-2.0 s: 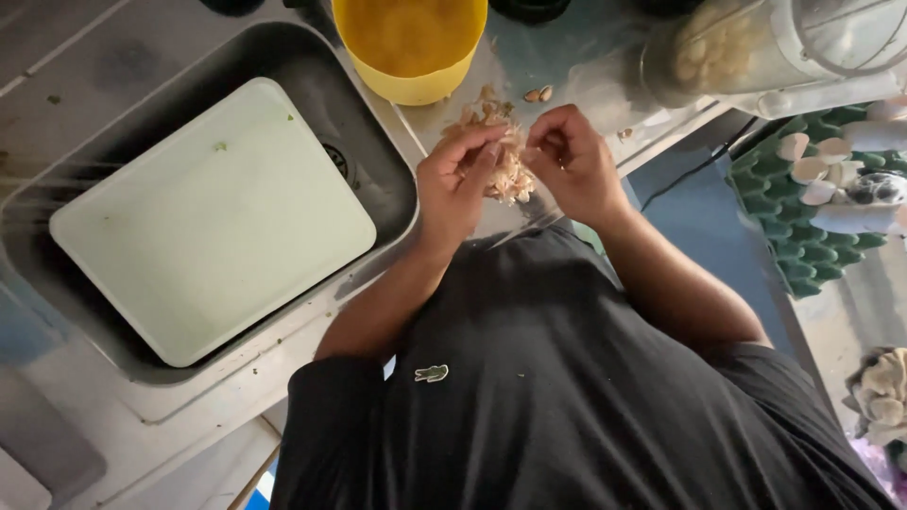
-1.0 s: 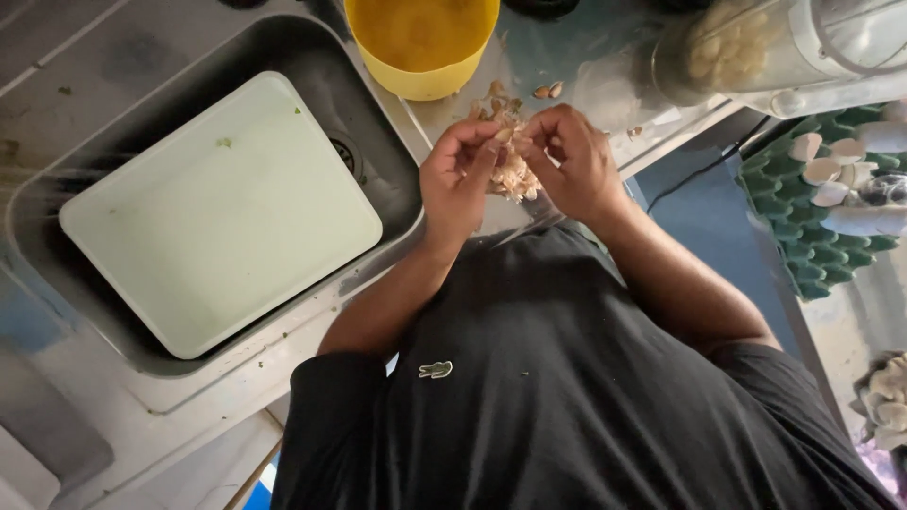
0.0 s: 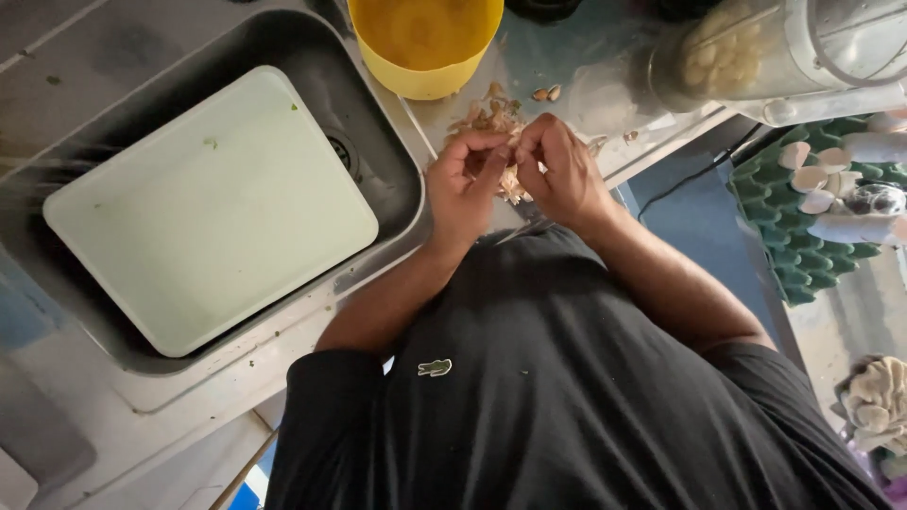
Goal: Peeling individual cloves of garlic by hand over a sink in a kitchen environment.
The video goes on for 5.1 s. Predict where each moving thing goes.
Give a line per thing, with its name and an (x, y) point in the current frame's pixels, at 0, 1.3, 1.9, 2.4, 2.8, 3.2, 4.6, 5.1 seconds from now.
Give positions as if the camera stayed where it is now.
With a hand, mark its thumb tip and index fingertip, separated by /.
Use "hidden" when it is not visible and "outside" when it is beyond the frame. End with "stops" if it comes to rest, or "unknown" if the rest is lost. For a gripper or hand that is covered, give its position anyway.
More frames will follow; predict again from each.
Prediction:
slender garlic clove: (512, 144) (513, 143) (508, 151) (514, 146) (494, 126) (509, 142) (523, 168) (510, 153)
left hand: (504, 145)/(502, 135) (505, 153)/(499, 144) (505, 154)/(502, 148) (508, 147)/(503, 135) (487, 133)/(477, 115) (502, 148)/(490, 132) (526, 172)/(527, 158) (505, 152)/(506, 140)
right hand: (522, 149)/(526, 149) (522, 146)/(526, 143) (516, 162)/(522, 155) (520, 148)/(524, 151) (510, 170)/(514, 172) (516, 146)/(524, 132) (531, 163)/(525, 167) (535, 177)/(537, 164)

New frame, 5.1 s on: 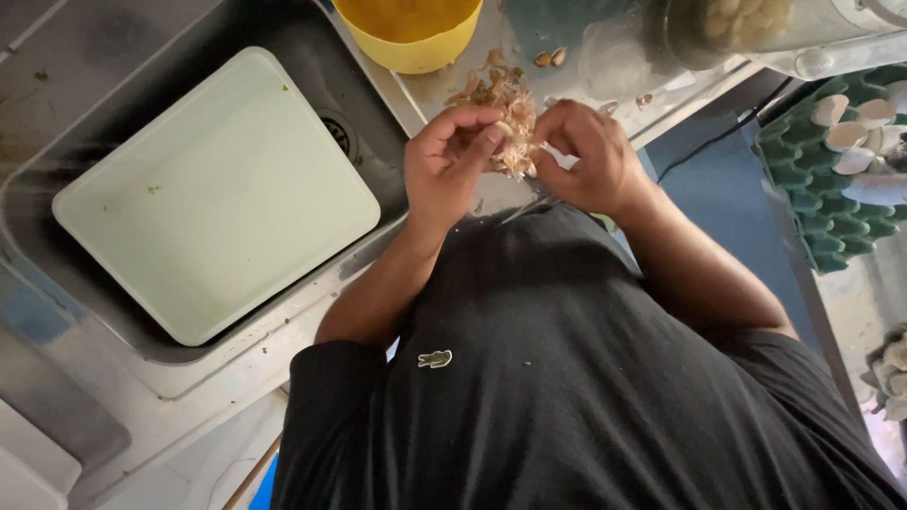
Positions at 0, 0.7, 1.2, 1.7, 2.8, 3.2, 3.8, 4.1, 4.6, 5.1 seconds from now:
slender garlic clove: (505, 130) (523, 155) (527, 183) (517, 180) (493, 131) (505, 137) hidden hidden hidden hidden
left hand: (499, 129)/(500, 116) (512, 154)/(515, 148) (520, 177)/(521, 174) (510, 173)/(513, 171) (489, 142)/(487, 119) (489, 137)/(497, 136) (497, 150)/(490, 144) (508, 150)/(503, 144) (514, 141)/(523, 133) (516, 145)/(523, 135)
right hand: (535, 153)/(537, 139) (522, 154)/(526, 147) (527, 187)/(530, 175) (528, 181)/(526, 162) (539, 125)/(531, 122) (508, 136)/(505, 124) outside (604, 127)/(572, 103) (518, 147)/(539, 125) (528, 140)/(534, 135)

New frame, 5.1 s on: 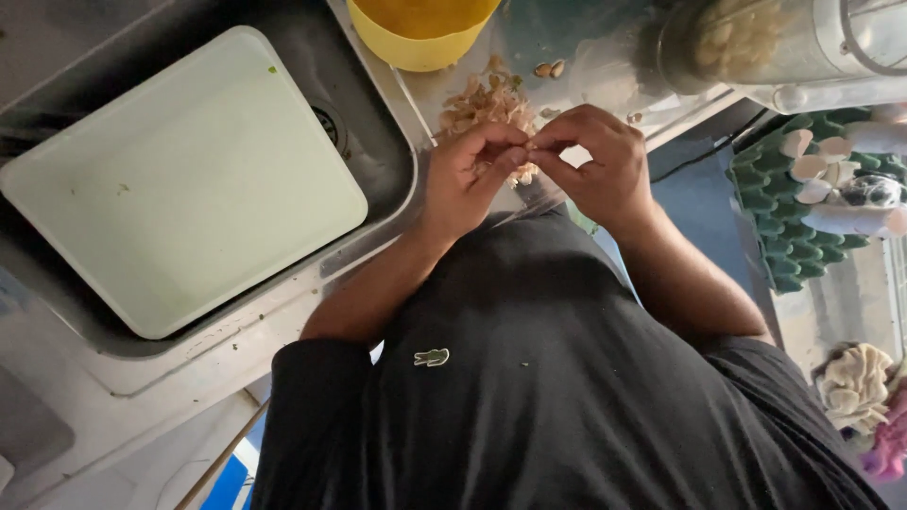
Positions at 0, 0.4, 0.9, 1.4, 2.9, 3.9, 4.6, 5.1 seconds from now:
small pale garlic clove: (529, 147) (526, 151) (524, 146) (501, 126) (527, 147) (533, 142) (483, 117) (505, 126)
left hand: (519, 147)/(526, 138) (517, 156)/(529, 153) (518, 146)/(522, 137) (491, 126)/(494, 111) (523, 145)/(526, 135) (537, 156)/(525, 128) (474, 128)/(470, 116) (503, 144)/(497, 131)
right hand: (529, 144)/(536, 139) (535, 143)/(537, 152) (532, 145)/(534, 151) (548, 141)/(549, 147) (549, 142)/(548, 134) (540, 144)/(540, 157) (547, 120)/(534, 110) (615, 109)/(585, 126)

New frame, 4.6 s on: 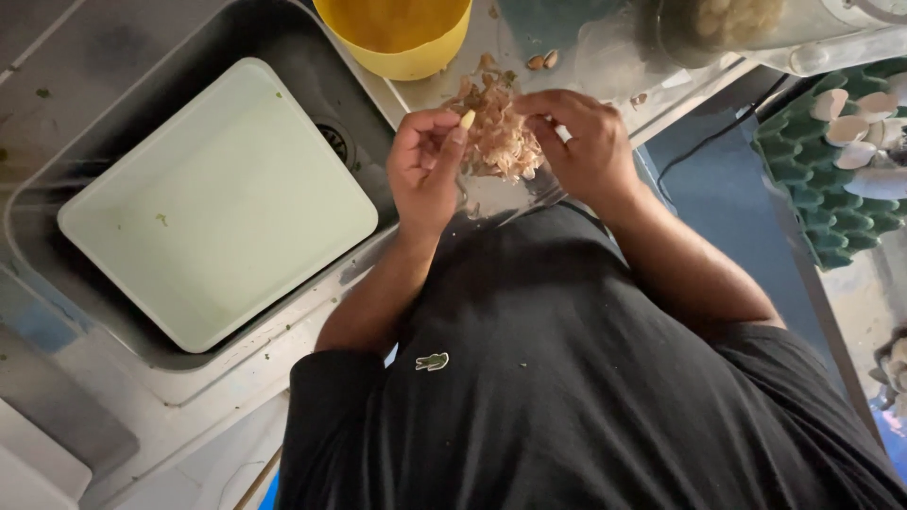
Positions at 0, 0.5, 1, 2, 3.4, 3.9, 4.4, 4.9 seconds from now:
small pale garlic clove: (466, 120) (487, 127) hidden hidden hidden hidden hidden hidden
small rounded garlic clove: (550, 58) (550, 58) (550, 58) (523, 99) (521, 122) (514, 124) (520, 142) (518, 134)
left hand: (458, 132)/(454, 120) (486, 145)/(479, 133) (510, 170)/(509, 163) (518, 113)/(516, 85) (512, 123)/(509, 105) (504, 127)/(509, 116) (514, 149)/(513, 138) (507, 142)/(514, 134)
right hand: (533, 115)/(518, 107) (601, 96)/(574, 117) outside (529, 95)/(530, 89) (527, 136)/(526, 140) (520, 123)/(525, 118) (543, 140)/(533, 142) (536, 128)/(529, 131)

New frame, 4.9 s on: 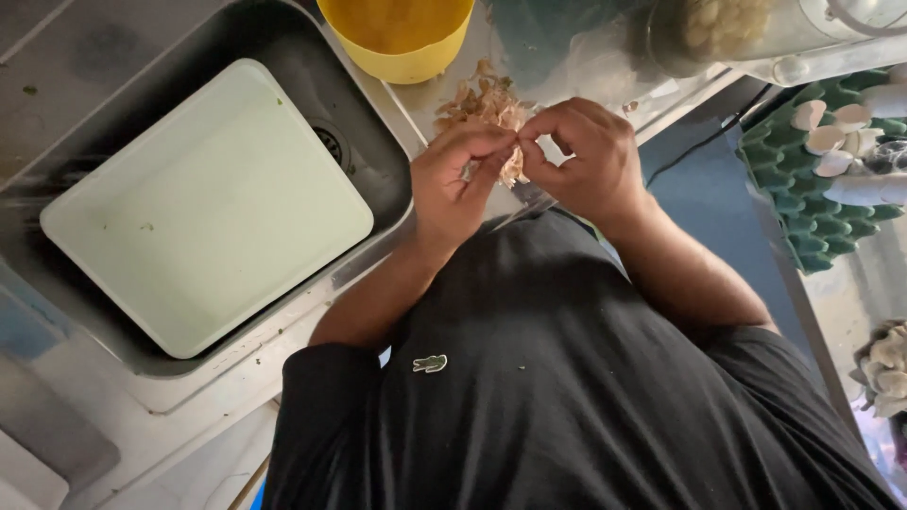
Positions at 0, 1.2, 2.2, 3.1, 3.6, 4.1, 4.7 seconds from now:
small rounded garlic clove: (516, 139) (510, 154) (513, 148) (472, 129) (467, 120) (479, 125) (481, 126)
left hand: (506, 145)/(513, 137) (508, 152)/(510, 142) (501, 150)/(500, 132) (463, 138)/(466, 115) (458, 129)/(459, 117) (468, 134)/(469, 121) (470, 133)/(470, 123)
right hand: (533, 133)/(527, 136) (519, 153)/(524, 154) (523, 145)/(529, 150) (496, 141)/(521, 119) (536, 114)/(533, 111) (534, 127)/(536, 119) (549, 116)/(568, 118)

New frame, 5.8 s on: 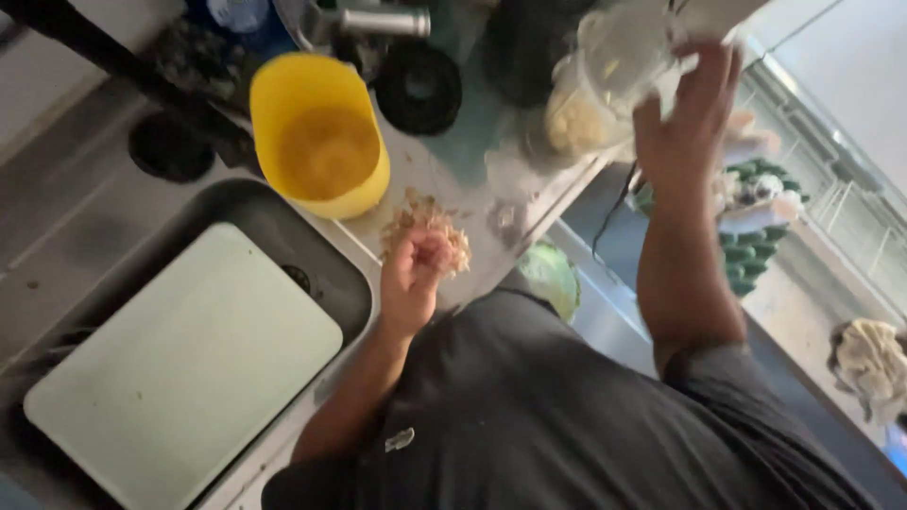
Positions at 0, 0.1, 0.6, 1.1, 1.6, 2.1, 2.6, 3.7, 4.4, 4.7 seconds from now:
small brownish garlic clove: hidden hidden (444, 216) (446, 231) (447, 238) (439, 236) (437, 234) (439, 240) (454, 253) (451, 254)
left hand: (448, 251)/(444, 241) (446, 254)/(442, 241) (436, 240)/(432, 225) (439, 233)/(440, 226) (440, 238)/(443, 232) (429, 234)/(430, 224) (429, 237)/(427, 225) (427, 245)/(429, 229) (447, 255)/(426, 244) (445, 258)/(423, 249)
right hand: (651, 92)/(680, 51) (574, 157)/(577, 127) (456, 220)/(456, 209) (449, 235)/(451, 225) (452, 235)/(453, 239) (449, 248)/(452, 245) (445, 248)/(449, 228) (452, 246)/(452, 232) (460, 246)/(457, 248) (457, 248)/(455, 248)

